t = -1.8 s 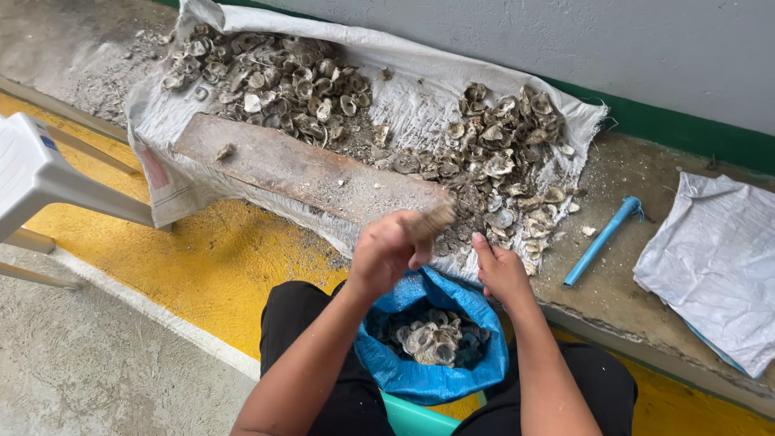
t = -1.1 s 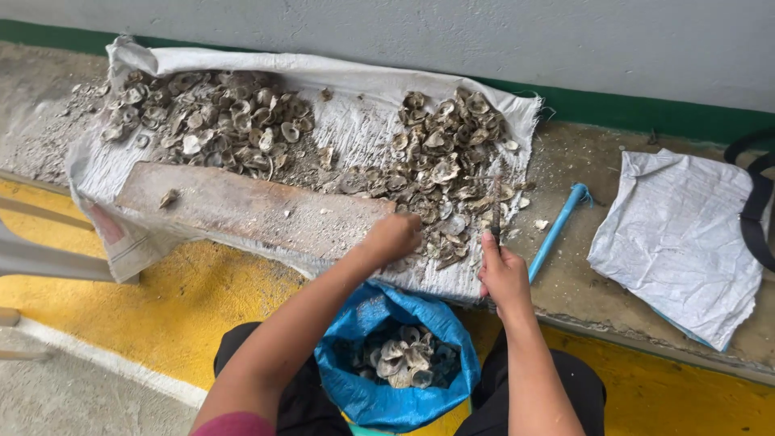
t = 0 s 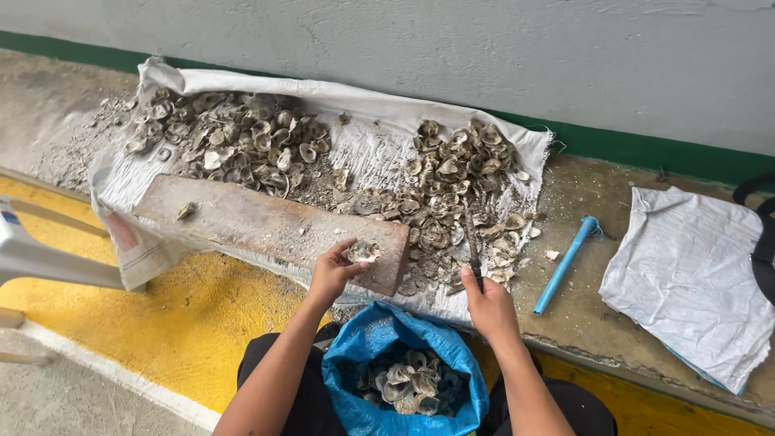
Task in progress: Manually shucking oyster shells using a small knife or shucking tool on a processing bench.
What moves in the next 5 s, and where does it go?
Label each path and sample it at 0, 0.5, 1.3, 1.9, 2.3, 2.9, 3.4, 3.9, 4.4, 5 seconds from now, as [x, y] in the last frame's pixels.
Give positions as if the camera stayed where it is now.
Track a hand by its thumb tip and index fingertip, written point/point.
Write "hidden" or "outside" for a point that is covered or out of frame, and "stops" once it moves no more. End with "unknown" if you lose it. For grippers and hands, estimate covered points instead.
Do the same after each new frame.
knife with black handle: [473, 252] [403, 280] [403, 284] [402, 282] [418, 280] [403, 281] [437, 273] [434, 274] [481, 262] [520, 266]
oyster shell with white interior: [361, 252] [363, 255] [373, 252] [373, 250] [375, 250] [371, 249] [364, 235] [368, 239] [424, 378] hidden
left hand: [366, 266]/[357, 240] [370, 268]/[354, 244] [376, 263]/[359, 252] [376, 263]/[363, 239] [376, 263]/[366, 238] [372, 264]/[363, 241] [369, 248]/[359, 227] [376, 255]/[363, 232] [413, 394]/[436, 379] [435, 160]/[432, 163]
right hand: [464, 271]/[471, 305] [402, 297]/[422, 322] [398, 299]/[418, 319] [399, 298]/[417, 323] [412, 295]/[422, 319] [399, 296]/[417, 321] [435, 285]/[437, 317] [432, 287]/[436, 320] [476, 279]/[480, 311] [506, 271]/[506, 302]

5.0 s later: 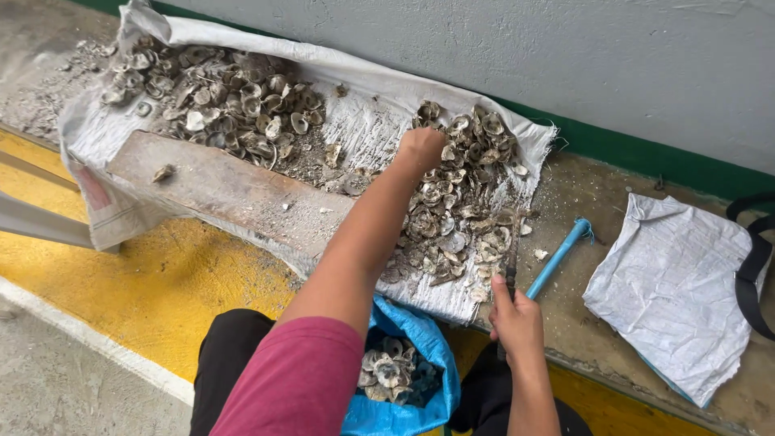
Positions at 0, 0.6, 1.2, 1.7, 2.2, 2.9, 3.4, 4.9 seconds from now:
knife with black handle: [510, 274] [488, 265] [433, 264] [422, 273] [417, 274] [391, 281] [395, 280] [402, 284]
oyster shell: hidden hidden [350, 244] [352, 247] [355, 243] [357, 243] [363, 236] [367, 244]
left hand: [432, 153]/[429, 155] [450, 158]/[448, 157] [340, 243]/[347, 234] [346, 236]/[339, 220] [346, 242]/[346, 238] [367, 248]/[356, 238] [353, 240]/[355, 236] [359, 245]/[353, 243]
right hand: [496, 277]/[492, 307] [473, 276]/[476, 309] [421, 274]/[433, 304] [412, 284]/[430, 310] [407, 284]/[425, 311] [383, 294]/[400, 321] [387, 293]/[401, 317] [402, 303]/[406, 331]

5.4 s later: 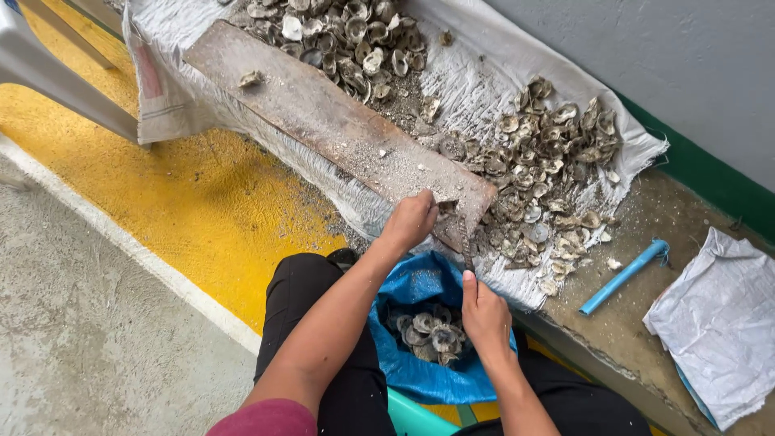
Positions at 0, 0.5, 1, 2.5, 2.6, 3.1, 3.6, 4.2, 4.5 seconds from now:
right hand: [468, 274]/[468, 296] [480, 278]/[476, 305] [468, 278]/[468, 307] [466, 280]/[464, 303] [476, 277]/[470, 306] [464, 278]/[463, 300] [468, 280]/[466, 302] [460, 283]/[462, 300] [484, 274]/[472, 305]

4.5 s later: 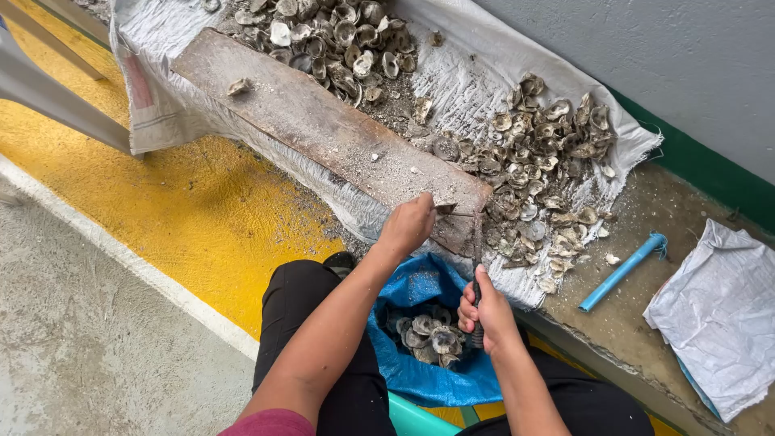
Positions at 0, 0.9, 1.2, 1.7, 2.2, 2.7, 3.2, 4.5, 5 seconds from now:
knife with black handle: [477, 262] [541, 255] [563, 253] [532, 292] [510, 323] [574, 312] [556, 283] [617, 330] [605, 313]
blue woven sack of shells: [434, 331] [434, 331] [434, 331] [431, 324] [425, 329] [450, 337] [452, 337] [436, 343] [436, 343]
left hand: [436, 212]/[427, 207] [445, 217]/[438, 213] [417, 306]/[415, 301] [406, 319]/[418, 305] [376, 292]/[367, 285] [392, 315]/[383, 315] [410, 338]/[399, 339] [489, 222]/[487, 207] [554, 116]/[548, 93]
right hand: [483, 270]/[471, 302] [543, 266]/[519, 291] [561, 267]/[537, 293] [493, 313]/[520, 326] [488, 345]/[500, 350] [534, 313]/[548, 319] [525, 291]/[538, 297] [586, 315]/[581, 319] [575, 306]/[564, 312]

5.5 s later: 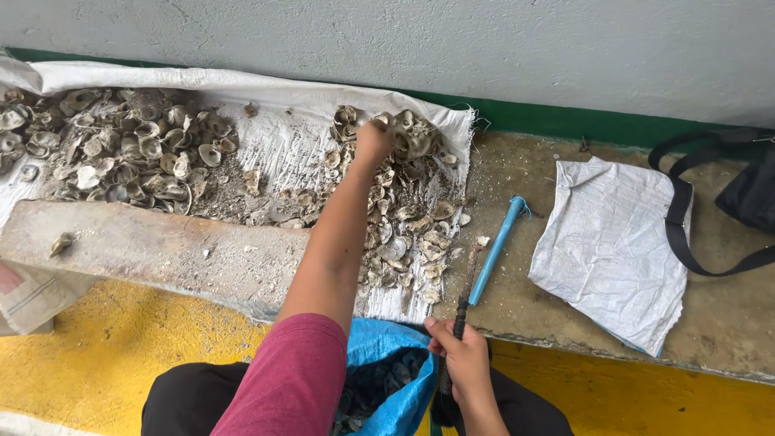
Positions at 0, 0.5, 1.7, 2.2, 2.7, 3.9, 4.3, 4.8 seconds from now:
knife with black handle: [463, 310] [420, 304] [352, 323] [328, 328] [324, 324] [320, 328] [366, 312] [386, 310]
oyster shell: [380, 124] [295, 264] [279, 286] [290, 283] [297, 281] [290, 281] [294, 286] [288, 276]
left hand: [391, 133]/[389, 132] [285, 275]/[284, 271] [269, 288]/[263, 284] [275, 278]/[270, 282] [283, 280]/[282, 286] [280, 284]/[276, 284] [283, 282]/[280, 284] [278, 286]/[278, 288]
right hand: [432, 319]/[435, 333] [404, 318]/[411, 333] [346, 346]/[355, 365] [323, 348]/[337, 359] [323, 349]/[337, 363] [319, 350]/[344, 365] [367, 331]/[365, 359] [389, 322]/[382, 350]

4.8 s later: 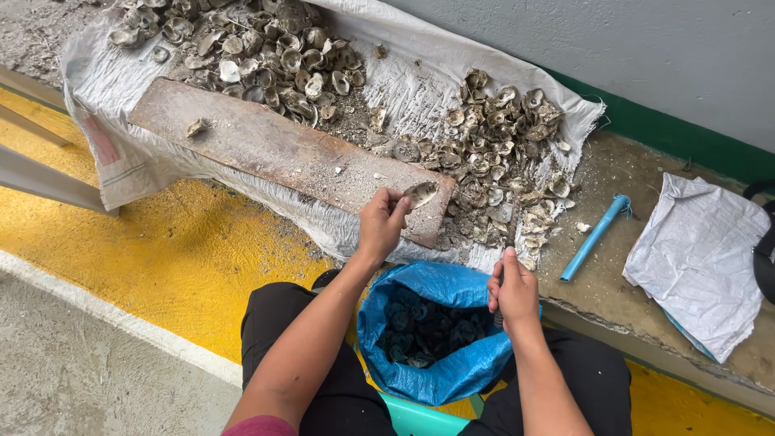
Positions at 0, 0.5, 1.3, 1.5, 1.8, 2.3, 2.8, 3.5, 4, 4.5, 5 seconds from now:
knife with black handle: [510, 240] [555, 242] [610, 262] [613, 251] [619, 247] [598, 246] [534, 234] [440, 239] [436, 242] [460, 240] [435, 241]
oyster shell: [419, 194] [451, 347] hidden hidden hidden hidden hidden hidden hidden hidden hidden
oyster shell: hidden hidden hidden hidden hidden [543, 153] [396, 210] [402, 202] stops
left hand: [409, 200]/[405, 203] [451, 337]/[449, 329] [486, 262]/[480, 253] [510, 177]/[500, 183] [536, 170]/[525, 170] [542, 155]/[540, 148] [387, 208]/[382, 207] [395, 201]/[390, 197] stops
right hand: [513, 250]/[496, 275] [558, 249]/[537, 271] [610, 261]/[586, 278] [611, 253]/[587, 271] [617, 251]/[593, 268] [597, 249]/[574, 269] [530, 245]/[516, 271] [438, 254]/[446, 276] [436, 257]/[442, 278] [455, 255]/[451, 280] [433, 257]/[442, 280]

